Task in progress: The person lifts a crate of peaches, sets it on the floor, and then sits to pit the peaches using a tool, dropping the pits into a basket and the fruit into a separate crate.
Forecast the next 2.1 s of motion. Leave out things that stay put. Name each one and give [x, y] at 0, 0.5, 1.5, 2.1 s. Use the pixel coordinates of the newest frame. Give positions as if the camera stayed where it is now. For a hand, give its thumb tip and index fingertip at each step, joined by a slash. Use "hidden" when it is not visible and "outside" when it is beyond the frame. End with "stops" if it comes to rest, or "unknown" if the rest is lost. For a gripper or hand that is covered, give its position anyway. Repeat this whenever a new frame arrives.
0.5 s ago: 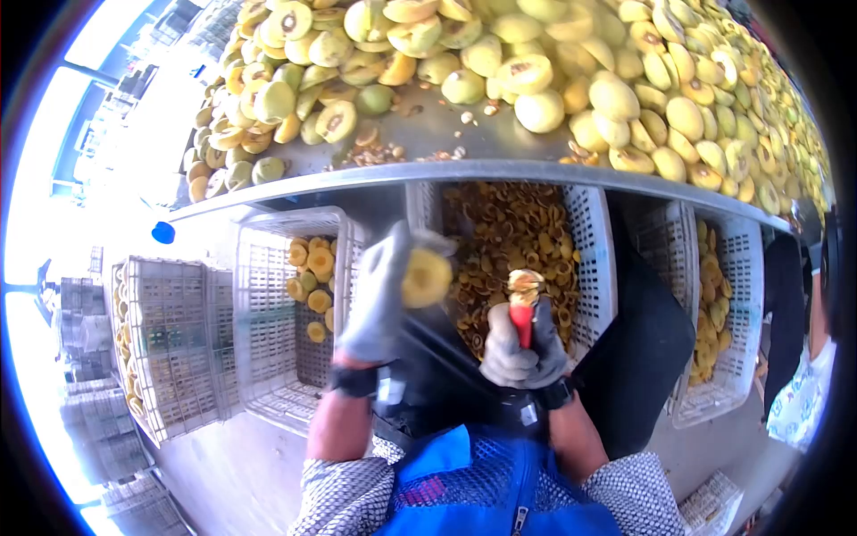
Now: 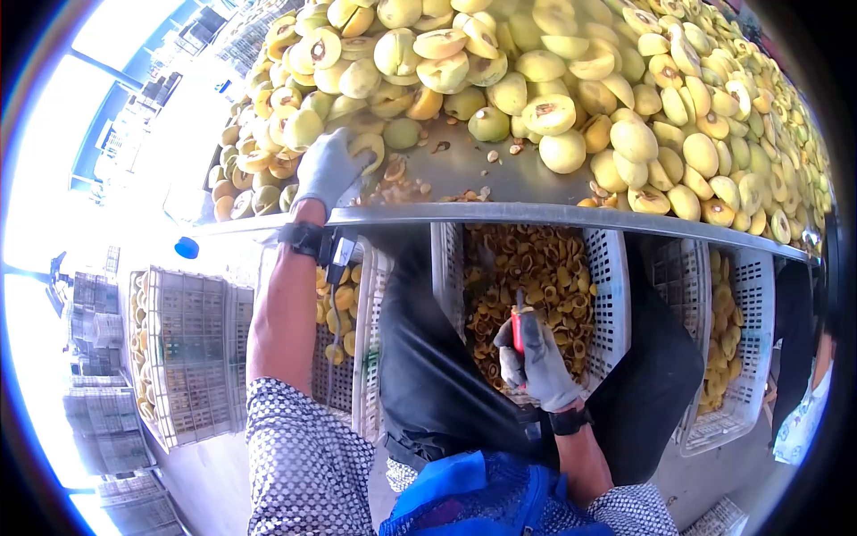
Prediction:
red-handled pitting tool: [518, 326] [489, 281] [508, 330] [495, 356]
yellow peach half: [366, 150] [445, 262] [529, 291] [514, 325]
left hand: [372, 155]/[351, 139] [425, 228]/[432, 207] [526, 262]/[535, 270] [536, 314]/[530, 321]
right hand: [530, 318]/[501, 345] [471, 285]/[470, 290] [517, 309]/[493, 342] [518, 334]/[481, 377]

